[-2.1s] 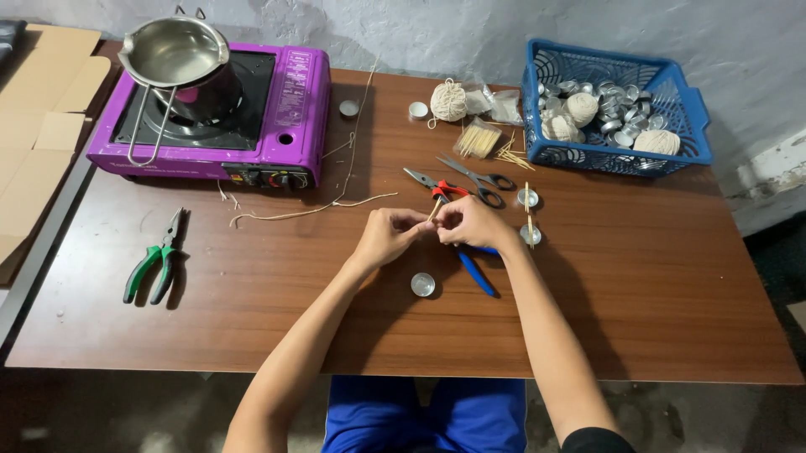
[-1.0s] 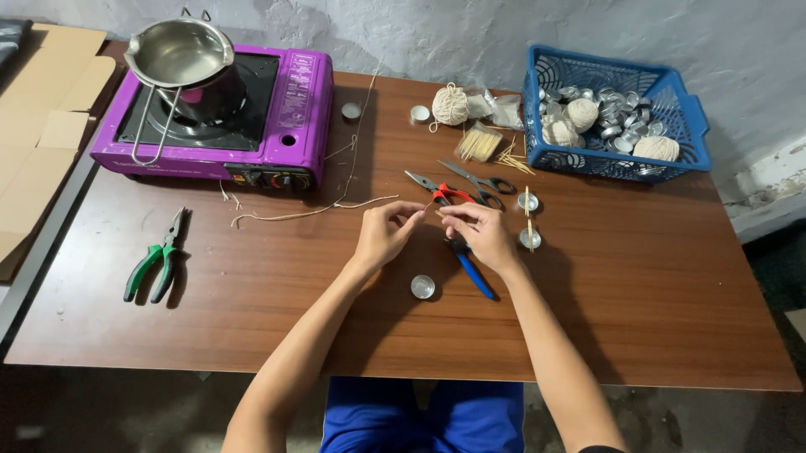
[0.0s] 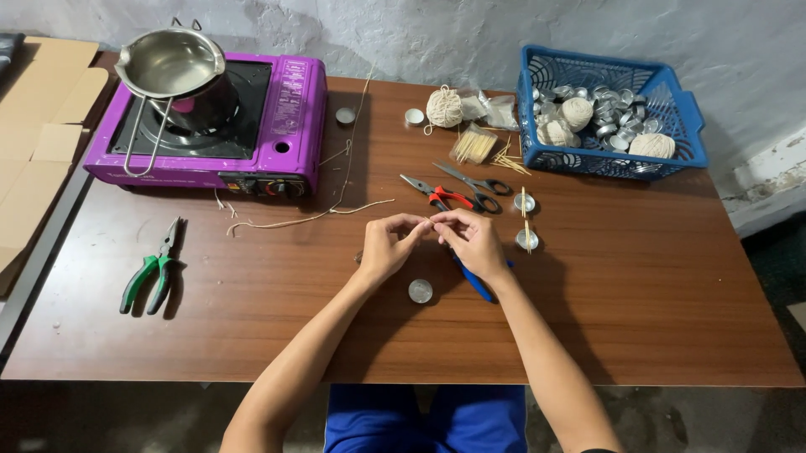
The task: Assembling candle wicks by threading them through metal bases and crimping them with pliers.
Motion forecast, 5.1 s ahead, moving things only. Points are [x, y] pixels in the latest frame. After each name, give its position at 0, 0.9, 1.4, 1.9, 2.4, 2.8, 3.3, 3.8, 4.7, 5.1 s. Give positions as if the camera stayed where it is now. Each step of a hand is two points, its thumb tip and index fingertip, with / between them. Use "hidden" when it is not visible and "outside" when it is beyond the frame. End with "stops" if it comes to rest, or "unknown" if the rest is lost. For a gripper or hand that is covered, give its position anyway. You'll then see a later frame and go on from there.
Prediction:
wooden stick wick holder: [431, 221] [430, 225] [429, 225] [429, 225] [430, 224] [430, 226] [422, 230] [420, 234] [429, 229] [422, 224]
left hand: [431, 225]/[432, 221] [433, 225]/[431, 225] [429, 229]/[426, 225] [426, 227]/[428, 227] [427, 234]/[426, 230] [423, 232]/[416, 228] [419, 229]/[417, 227] [419, 229]/[420, 226] [425, 233]/[413, 218] [423, 228]/[411, 218]
right hand: [434, 226]/[431, 217] [439, 227]/[431, 228] [438, 224]/[430, 221] [435, 224]/[430, 221] [439, 222]/[432, 220] [437, 225]/[432, 223] [431, 233]/[427, 233] [426, 235]/[419, 232] [434, 227]/[433, 228] [431, 225]/[427, 218]

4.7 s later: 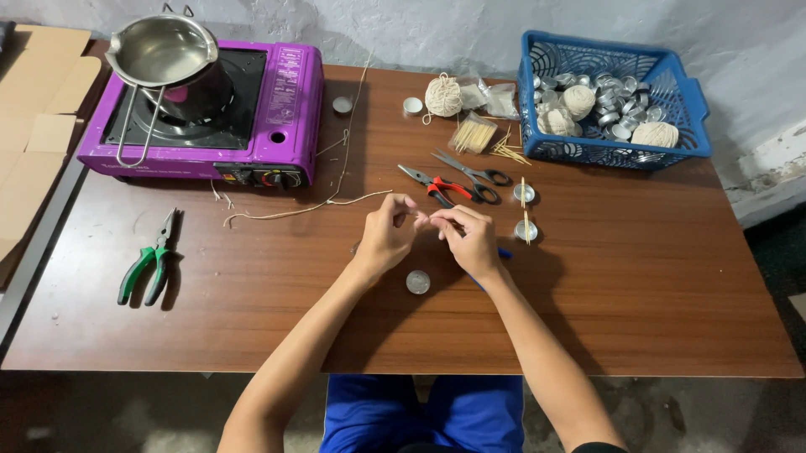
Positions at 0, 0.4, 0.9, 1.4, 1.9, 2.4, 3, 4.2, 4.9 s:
wooden stick wick holder: [427, 219] [420, 214] [420, 216] [432, 213] [428, 211] [428, 213] [427, 215] [419, 214] [403, 195]
left hand: [423, 223]/[411, 208] [421, 218]/[409, 207] [419, 214]/[404, 212] [431, 220]/[419, 205] [426, 223]/[407, 205] [427, 218]/[411, 194] [428, 220]/[410, 200] [419, 214]/[411, 194] [400, 197]/[407, 194]
right hand: [432, 217]/[431, 218] [428, 215]/[424, 207] [427, 216]/[420, 213] [436, 211]/[431, 211] [433, 212]/[427, 211] [435, 215]/[429, 214] [429, 219]/[427, 212] [416, 222]/[417, 214] [444, 208]/[452, 193]

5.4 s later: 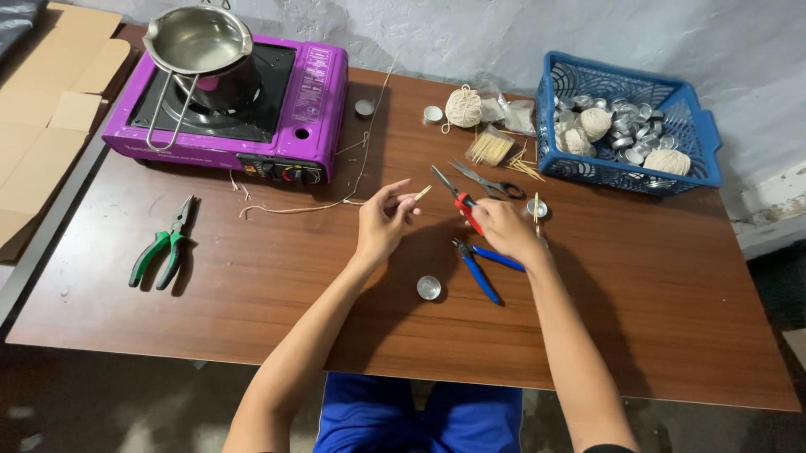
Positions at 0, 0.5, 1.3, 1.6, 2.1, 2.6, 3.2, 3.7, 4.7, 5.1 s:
wooden stick wick holder: [419, 195] [422, 203] [427, 198] [426, 197] [427, 194] [423, 193] [412, 182] [433, 211] stops
red and black needle-nose pliers: [462, 203] [456, 228] [453, 223] [451, 223] [453, 220] [455, 211] [451, 196] stops
left hand: [410, 200]/[410, 180] [421, 207]/[417, 185] [423, 202]/[417, 189] [423, 197]/[427, 195] [422, 197]/[427, 193] [420, 198]/[425, 196] [406, 189]/[410, 185] [428, 218]/[430, 213] [423, 207]/[420, 205] [422, 208]/[417, 202]
right hand: [479, 211]/[477, 227] [463, 237]/[471, 252] [456, 232]/[464, 247] [451, 232]/[461, 247] [456, 229]/[462, 242] [457, 219]/[466, 231] [447, 214]/[462, 204] [434, 213]/[436, 207] [444, 212]/[450, 208] [440, 216]/[447, 214]

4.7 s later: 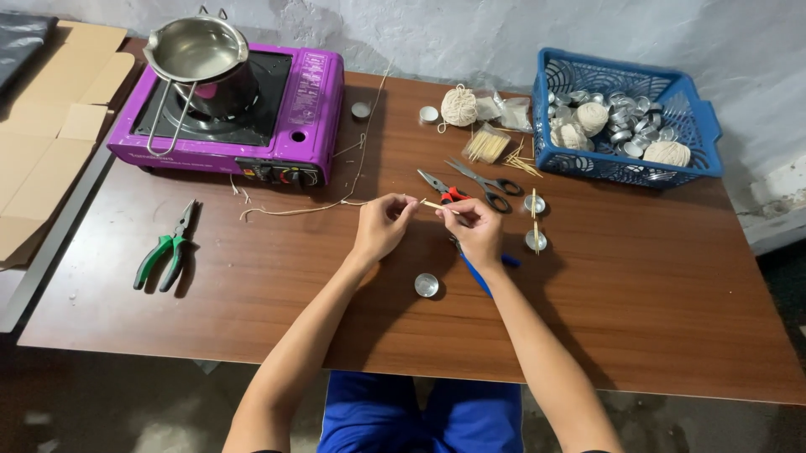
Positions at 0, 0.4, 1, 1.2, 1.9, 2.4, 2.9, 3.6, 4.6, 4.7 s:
left hand: [420, 206]/[416, 204] [418, 207]/[413, 201] [418, 209]/[408, 197] [423, 213]/[414, 200] [433, 217]/[431, 206] [421, 205]/[428, 206] [439, 218]/[435, 207] [434, 215]/[427, 205] stops

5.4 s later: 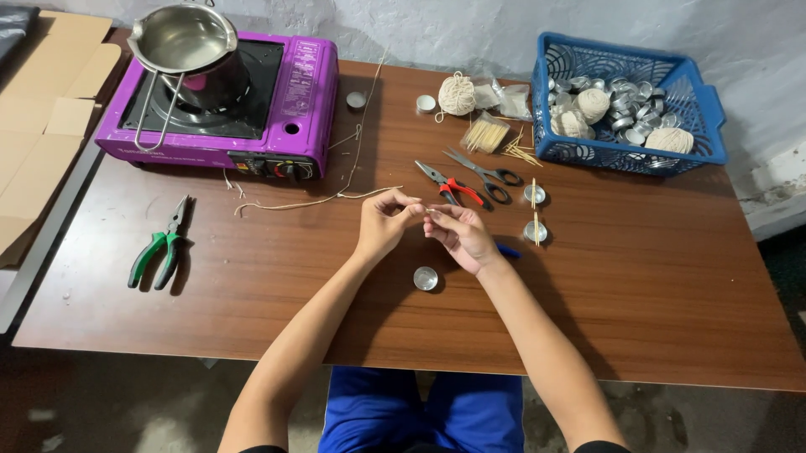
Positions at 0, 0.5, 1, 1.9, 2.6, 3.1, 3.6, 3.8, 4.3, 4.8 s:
wooden stick wick holder: [428, 210] [426, 209] [428, 206] [429, 205] [439, 227] [429, 274] stops
left hand: [424, 208]/[416, 205] [424, 205]/[415, 204] [429, 208]/[421, 207] [428, 205]/[419, 205] [437, 214]/[430, 213] [431, 261]/[431, 247] [428, 266]/[428, 253] [428, 266]/[429, 253] [425, 268]/[426, 254] [418, 259]/[418, 244]
right hand: [433, 214]/[427, 208] [429, 212]/[425, 205] [427, 209]/[425, 205] [428, 207]/[424, 203] [445, 233]/[445, 229] [428, 293]/[429, 283] [424, 299]/[423, 291] [424, 299]/[423, 293] [426, 304]/[430, 292] [440, 301]/[439, 259]

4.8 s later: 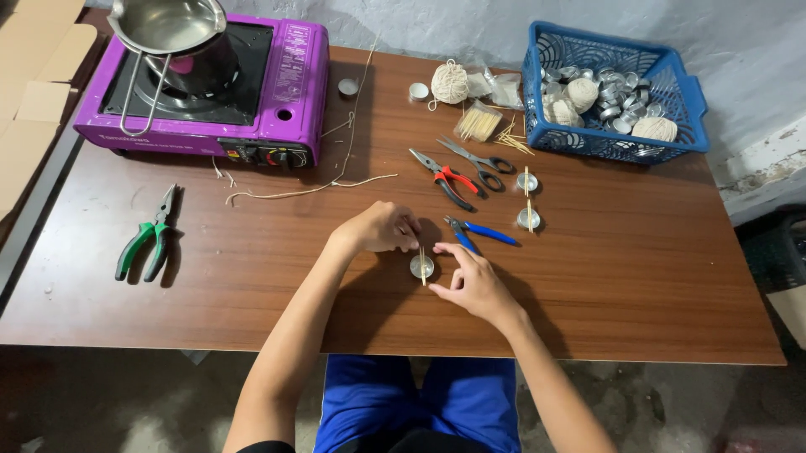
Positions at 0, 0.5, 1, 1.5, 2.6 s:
wooden stick wick holder: [422, 266] [425, 266] [426, 265] [490, 260] [534, 254]
aluminium tealight cup: [422, 267] [423, 266] [426, 265] [488, 260] [532, 255]
left hand: [415, 248]/[414, 233] [407, 278]/[412, 243] [412, 280]/[415, 244] [425, 275]/[417, 247] [463, 252]/[470, 242]
right hand: [437, 288]/[436, 247] [432, 283]/[432, 245] [432, 282]/[432, 248] [496, 279]/[507, 228] [538, 273]/[553, 223]

